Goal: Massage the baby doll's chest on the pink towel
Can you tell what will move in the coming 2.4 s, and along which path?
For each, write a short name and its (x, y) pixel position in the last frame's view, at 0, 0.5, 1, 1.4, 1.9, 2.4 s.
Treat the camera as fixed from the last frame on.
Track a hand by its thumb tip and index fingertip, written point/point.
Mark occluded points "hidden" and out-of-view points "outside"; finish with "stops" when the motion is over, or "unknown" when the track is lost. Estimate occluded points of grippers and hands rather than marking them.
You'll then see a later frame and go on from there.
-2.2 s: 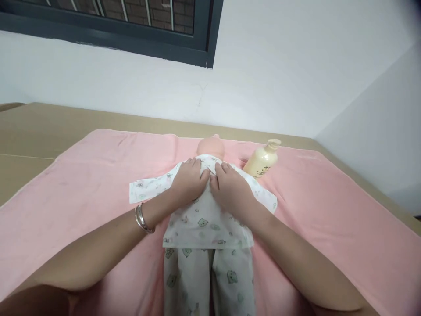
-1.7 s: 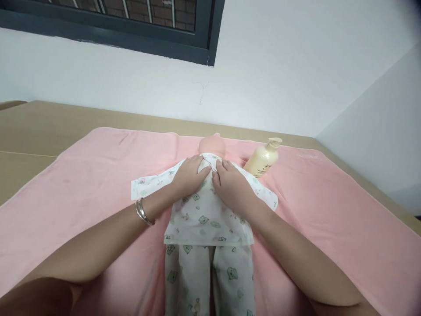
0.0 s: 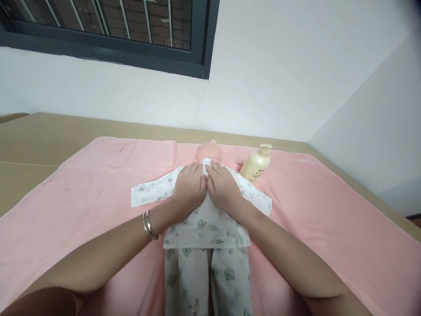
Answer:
left hand: (203, 176)/(206, 173) (225, 146)/(227, 141) (256, 128)/(271, 135) (241, 138)/(247, 145) (194, 123)/(200, 127) (155, 109)/(172, 101)
right hand: (208, 177)/(205, 167) (231, 166)/(221, 162) (259, 144)/(252, 144) (262, 142)/(256, 149) (257, 144)/(255, 153) (252, 151)/(248, 157)

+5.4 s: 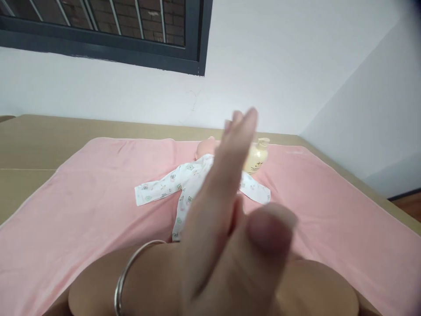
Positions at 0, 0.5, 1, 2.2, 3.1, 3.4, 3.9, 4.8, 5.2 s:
baby doll in white patterned pajamas: (197, 202) (197, 202) (197, 202) (212, 207) stops

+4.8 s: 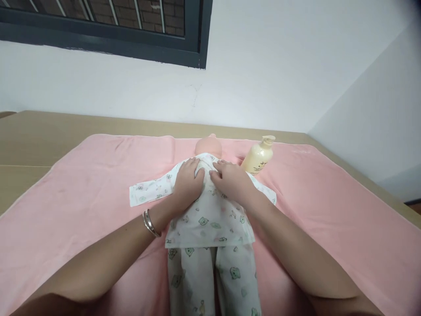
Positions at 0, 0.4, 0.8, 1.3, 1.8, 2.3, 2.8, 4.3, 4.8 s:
left hand: (200, 168)/(201, 159) (204, 172)/(205, 162) (206, 172)/(204, 169) (207, 171)/(203, 170) (209, 173)/(209, 166) (209, 175)/(208, 166) (205, 169)/(204, 173) (207, 178)/(207, 174) (205, 171)/(205, 169)
right hand: (214, 172)/(213, 173) (213, 167)/(214, 167) (214, 169)/(216, 175) (215, 168)/(218, 176) (216, 170)/(219, 175) (216, 170)/(215, 170) (215, 171)/(215, 171) (217, 170)/(215, 167) (214, 171)/(214, 165)

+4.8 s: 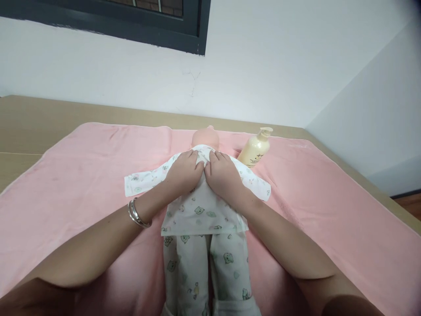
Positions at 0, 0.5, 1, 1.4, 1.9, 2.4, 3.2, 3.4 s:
left hand: (201, 162)/(201, 160) (195, 161)/(196, 151) (194, 162)/(197, 154) (194, 163)/(197, 155) (194, 163)/(198, 154) (207, 163)/(210, 160) (237, 112)/(250, 122) (242, 112)/(257, 118)
right hand: (210, 162)/(209, 156) (211, 159)/(208, 139) (205, 162)/(200, 150) (206, 161)/(203, 148) (206, 162)/(201, 151) (209, 163)/(199, 159) (267, 117)/(273, 104) (259, 120)/(261, 109)

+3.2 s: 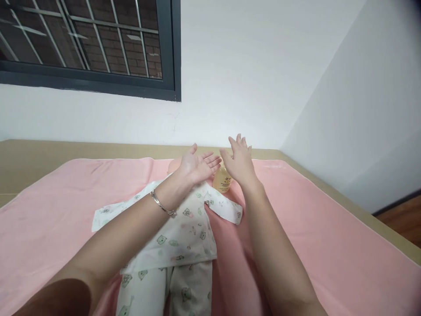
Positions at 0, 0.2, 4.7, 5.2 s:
left hand: (199, 145)/(215, 152) (203, 145)/(219, 149) (95, 122)/(136, 124) (113, 148)/(154, 134)
right hand: (223, 149)/(229, 137) (216, 151)/(221, 141) (94, 240)/(93, 199) (135, 193)/(145, 160)

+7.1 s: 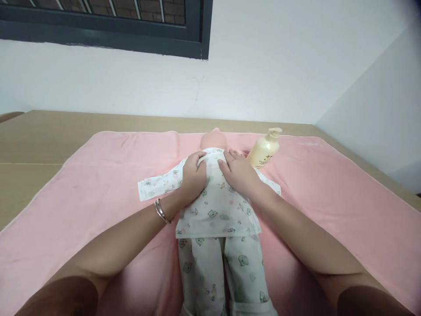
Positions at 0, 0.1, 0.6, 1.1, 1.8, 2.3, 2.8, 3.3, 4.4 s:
left hand: (202, 162)/(207, 155) (202, 163)/(207, 155) (202, 164)/(207, 156) (204, 163)/(208, 156) (211, 164)/(207, 153) (212, 165)/(207, 158) (211, 164)/(211, 162) (213, 165)/(213, 159) (213, 168)/(212, 157)
right hand: (219, 161)/(222, 153) (214, 172)/(214, 159) (214, 175)/(214, 159) (215, 170)/(216, 157) (217, 169)/(217, 158) (221, 165)/(220, 160) (219, 168)/(217, 162) (220, 167)/(223, 156) (220, 162)/(218, 155)

